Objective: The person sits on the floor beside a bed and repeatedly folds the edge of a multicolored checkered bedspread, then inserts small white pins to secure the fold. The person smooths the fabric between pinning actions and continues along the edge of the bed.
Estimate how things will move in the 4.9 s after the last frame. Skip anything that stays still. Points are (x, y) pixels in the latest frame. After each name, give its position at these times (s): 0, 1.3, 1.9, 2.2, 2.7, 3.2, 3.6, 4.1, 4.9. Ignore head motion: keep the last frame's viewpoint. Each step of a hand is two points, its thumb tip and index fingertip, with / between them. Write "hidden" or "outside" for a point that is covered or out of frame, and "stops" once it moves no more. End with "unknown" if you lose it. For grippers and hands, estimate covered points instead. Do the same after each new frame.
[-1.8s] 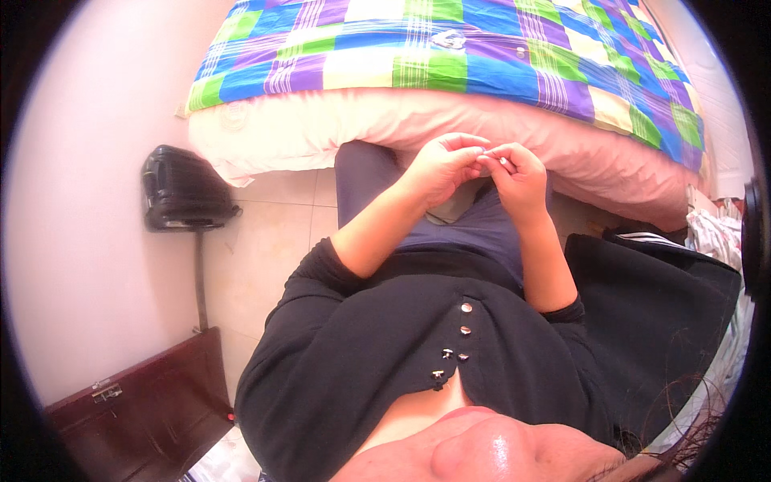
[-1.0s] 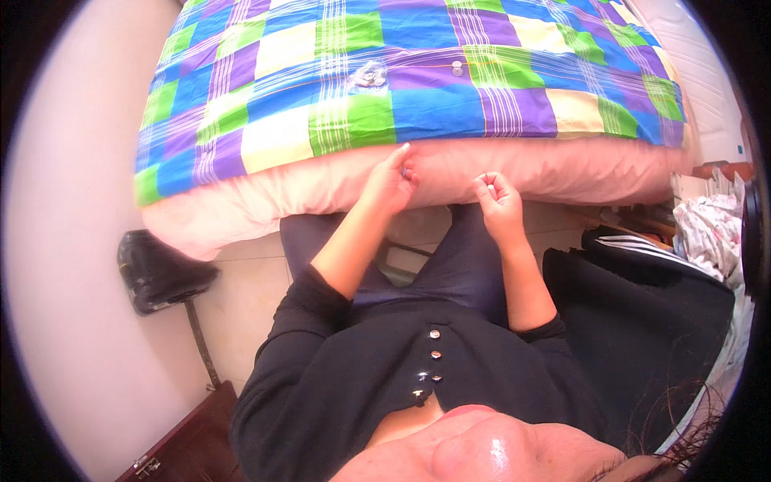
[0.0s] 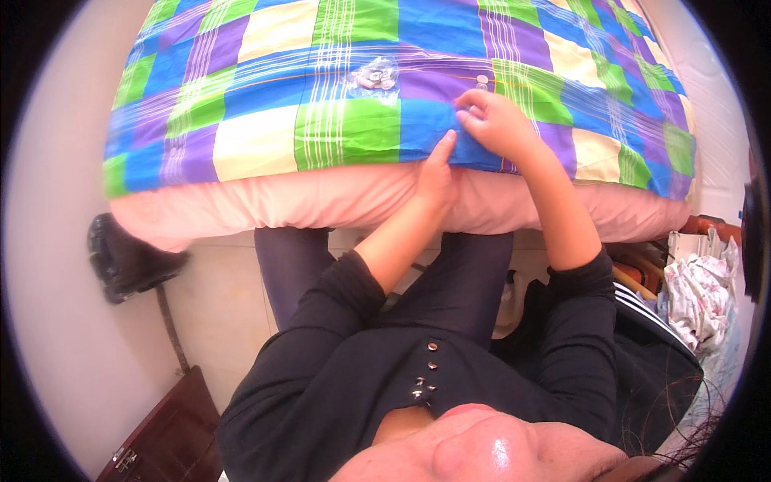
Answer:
multicolored checkered bedspread: (407, 84) (400, 90) (400, 90) (400, 90) (400, 90) (400, 90) (400, 90) (399, 78) (362, 64)
small clear plastic snap fastener: (482, 83) (437, 139) (465, 207) (458, 180) (436, 166) (467, 165) (476, 125) (456, 97) (471, 109)
pink-handled needle tool: hidden hidden hidden hidden hidden (472, 178) (495, 123) (470, 87) hidden
left hand: (450, 128)/(460, 120) (431, 155)/(433, 159) (442, 203)/(443, 199) (446, 197)/(458, 189) (433, 181)/(433, 181) (438, 185)/(435, 175) (427, 150)/(429, 157) (434, 109)/(445, 103) (460, 153)/(469, 129)
right hand: (461, 113)/(464, 107) (463, 169)/(454, 152) (470, 218)/(463, 222) (465, 198)/(454, 191) (456, 190)/(447, 159) (475, 182)/(474, 170) (479, 125)/(473, 120) (459, 90)/(457, 89) (473, 98)/(474, 100)

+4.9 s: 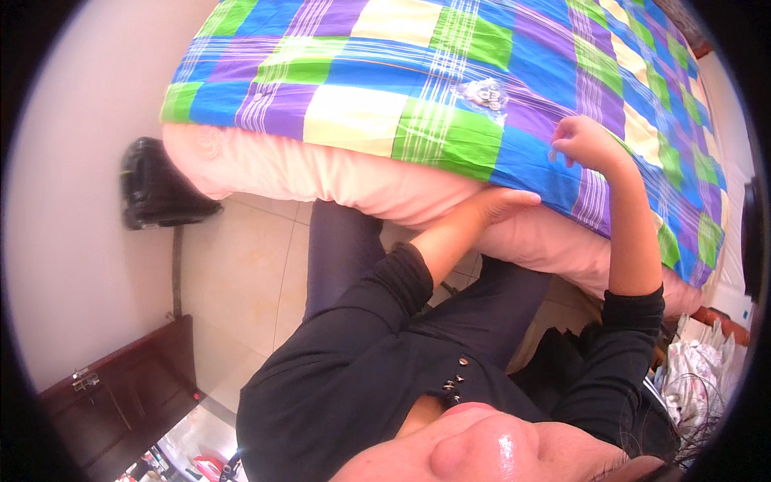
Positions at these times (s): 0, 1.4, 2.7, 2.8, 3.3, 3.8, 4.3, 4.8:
multicolored checkered bedspread: (494, 84) (609, 91) (439, 23) (425, 15) (406, 14) (454, 24) (533, 66) (567, 63)
small clear plastic snap fastener: (553, 154) (543, 143) hidden hidden hidden hidden (560, 156) (541, 144)
left hand: (535, 191)/(545, 171) (528, 158)/(539, 151) (254, 103)/(269, 108) (231, 98)/(244, 97) (276, 93)/(276, 96) (239, 128)/(246, 126) (495, 184)/(501, 179) (489, 150)/(491, 147)
right hand: (559, 145)/(558, 147) (551, 143)/(549, 141) (571, 151)/(567, 149) (574, 151)/(570, 150) (583, 150)/(580, 149) (575, 154)/(571, 154) (573, 145)/(571, 142) (551, 143)/(548, 140)

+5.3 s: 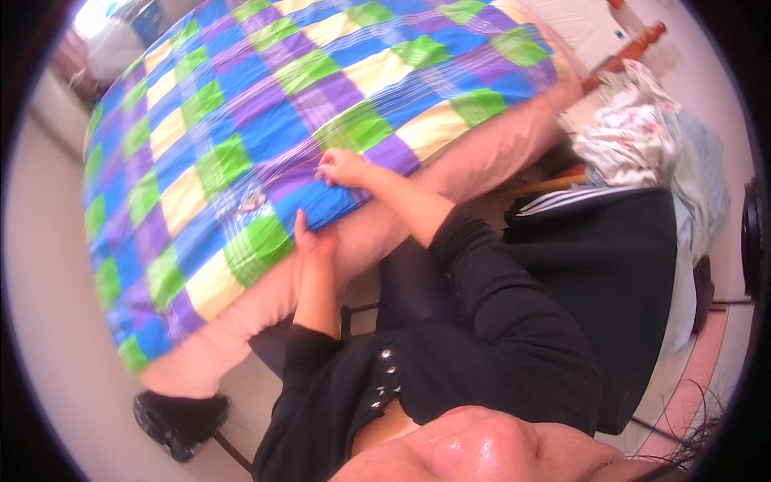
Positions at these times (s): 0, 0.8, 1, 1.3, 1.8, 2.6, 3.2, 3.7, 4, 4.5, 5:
multicolored checkered bedspread: (259, 133) (260, 175) (249, 177) (257, 177) (252, 179) (259, 188) (259, 191) (252, 195) (252, 185) (263, 184) (268, 186)
left hand: (300, 208)/(308, 194) (331, 210)/(331, 196) (325, 204)/(324, 190) (328, 202)/(327, 191) (328, 205)/(328, 194) (326, 207)/(326, 197) (316, 206)/(319, 197) (304, 199)/(310, 201) (289, 203)/(295, 194) (294, 211)/(298, 196) (299, 202)/(308, 199)
right hand: (322, 169)/(322, 168) (321, 179)/(319, 174) (318, 174)/(316, 169) (320, 173)/(319, 170) (315, 186)/(312, 179) (317, 193)/(318, 190) (312, 180)/(311, 176) (326, 199)/(304, 175) (315, 173)/(304, 157) (314, 168)/(301, 162) (315, 170)/(303, 165)

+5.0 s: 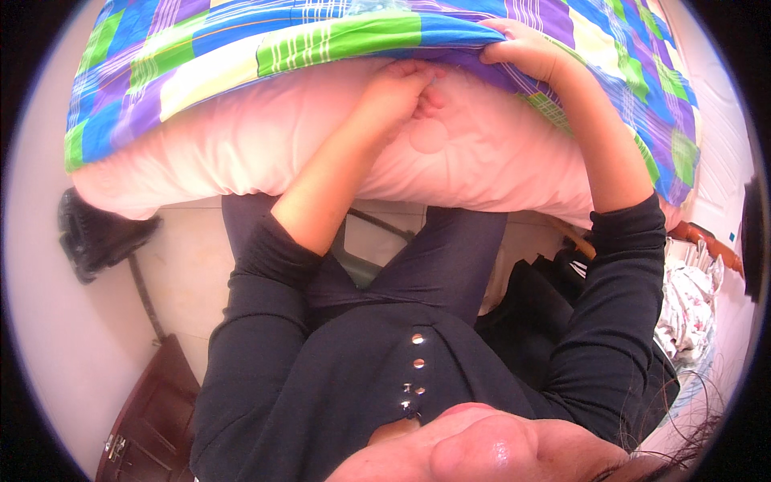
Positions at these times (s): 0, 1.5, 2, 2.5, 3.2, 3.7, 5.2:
multicolored checkered bedspread: (404, 22) (465, 39) (460, 47) (465, 63) (470, 75) (468, 75) (392, 58)
left hand: (434, 72)/(440, 78) (432, 55)/(439, 61) (431, 59)/(432, 67) (428, 78)/(431, 82) (426, 80)/(425, 86) (430, 85)/(427, 96) (467, 65)/(479, 66)
right hand: (485, 59)/(466, 39) (481, 57)/(474, 62) (480, 68)/(468, 70) (471, 64)/(456, 63) (472, 65)/(463, 63) (465, 64)/(451, 63) (502, 40)/(510, 39)

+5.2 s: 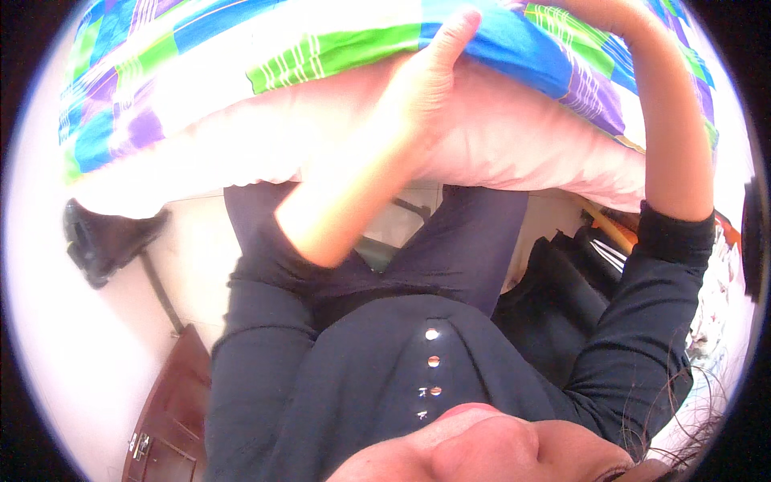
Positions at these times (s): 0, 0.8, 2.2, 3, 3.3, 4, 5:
multicolored checkered bedspread: (398, 24) (402, 3) outside outside outside outside (399, 14)
small clear plastic snap fastener: hidden (513, 40) (477, 58) (475, 57) (470, 54) (481, 53) (478, 54)
pink-handled needle tool: hidden (531, 44) (475, 124) (478, 128) (474, 127) stops
left hand: (486, 29)/(498, 32) (509, 59)/(512, 32) (458, 59)/(476, 47) (464, 51)/(470, 55) (462, 47)/(467, 49) (470, 48)/(473, 43) (469, 52)/(478, 47)
right hand: (522, 3)/(530, 3) (555, 49)/(558, 50) (478, 130)/(488, 131) (482, 135)/(488, 131) (478, 132)/(484, 131) (512, 88)/(517, 72) (485, 54)/(485, 49)

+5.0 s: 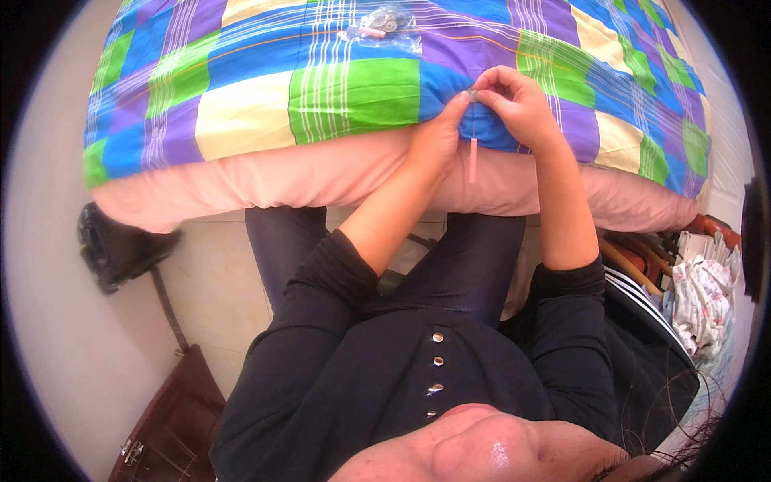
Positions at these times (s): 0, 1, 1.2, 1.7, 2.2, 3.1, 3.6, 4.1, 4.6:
multicolored checkered bedspread: (404, 60) (401, 64) (401, 66) (402, 64) (401, 67) (399, 72) (402, 74) (406, 90) (406, 90)
left hand: (464, 94)/(473, 88) (467, 93)/(478, 99) (467, 91)/(478, 96) (466, 92)/(477, 90) (468, 93)/(476, 88) (466, 92)/(472, 86) (468, 101)/(472, 97) (467, 109)/(468, 102) (464, 113)/(470, 106)
right hand: (478, 94)/(478, 90) (478, 113)/(479, 118) (476, 116)/(480, 119) (477, 93)/(487, 93) (469, 91)/(486, 91) (472, 93)/(477, 83) (477, 96)/(482, 94) (473, 102)/(477, 102) (479, 107)/(486, 94)

